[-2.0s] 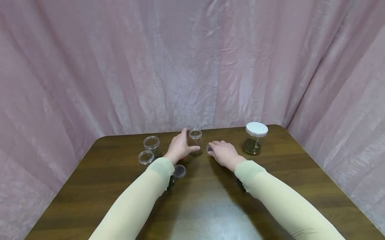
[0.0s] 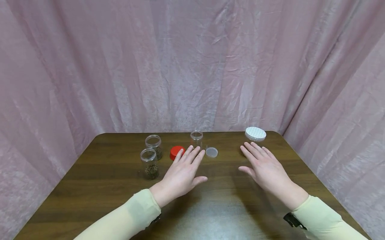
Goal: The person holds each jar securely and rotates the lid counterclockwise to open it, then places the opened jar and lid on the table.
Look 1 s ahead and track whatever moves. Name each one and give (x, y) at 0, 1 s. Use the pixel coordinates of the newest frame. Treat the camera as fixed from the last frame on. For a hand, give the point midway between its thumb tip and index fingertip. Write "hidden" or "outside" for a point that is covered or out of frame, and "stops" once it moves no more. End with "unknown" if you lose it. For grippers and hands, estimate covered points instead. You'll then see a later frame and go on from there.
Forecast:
right hand: (238, 157) (249, 142)

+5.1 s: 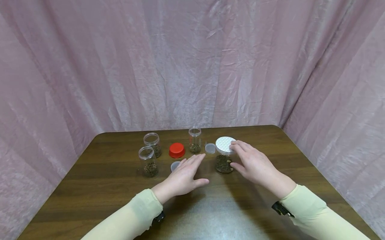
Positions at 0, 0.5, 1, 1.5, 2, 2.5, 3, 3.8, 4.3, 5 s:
large clear jar with dried herbs: (224, 161) (219, 164) (215, 166) (213, 168) (211, 170) (211, 170) (214, 168) (216, 163) (213, 163) (209, 164)
white patterned lid: (226, 145) (220, 147) (216, 149) (213, 151) (212, 152) (211, 153) (217, 151) (226, 152) (224, 154) (220, 156)
left hand: (205, 166) (204, 167) (204, 167) (203, 167) (203, 166) (204, 166) (207, 165) (214, 161) (209, 164) (206, 166)
right hand: (228, 155) (223, 158) (219, 161) (217, 162) (216, 164) (216, 165) (220, 161) (226, 160) (221, 158) (213, 152)

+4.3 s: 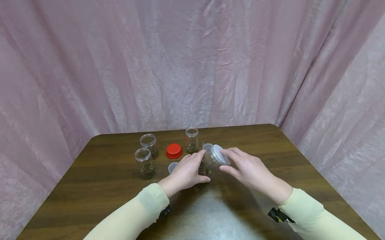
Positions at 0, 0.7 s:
right hand: (219, 159) (210, 153)

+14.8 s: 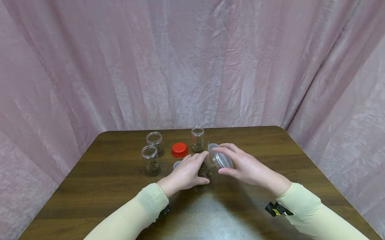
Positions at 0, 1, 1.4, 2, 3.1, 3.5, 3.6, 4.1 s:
right hand: (214, 159) (215, 153) (216, 155) (216, 152) (217, 154) (220, 153) (221, 153) unknown

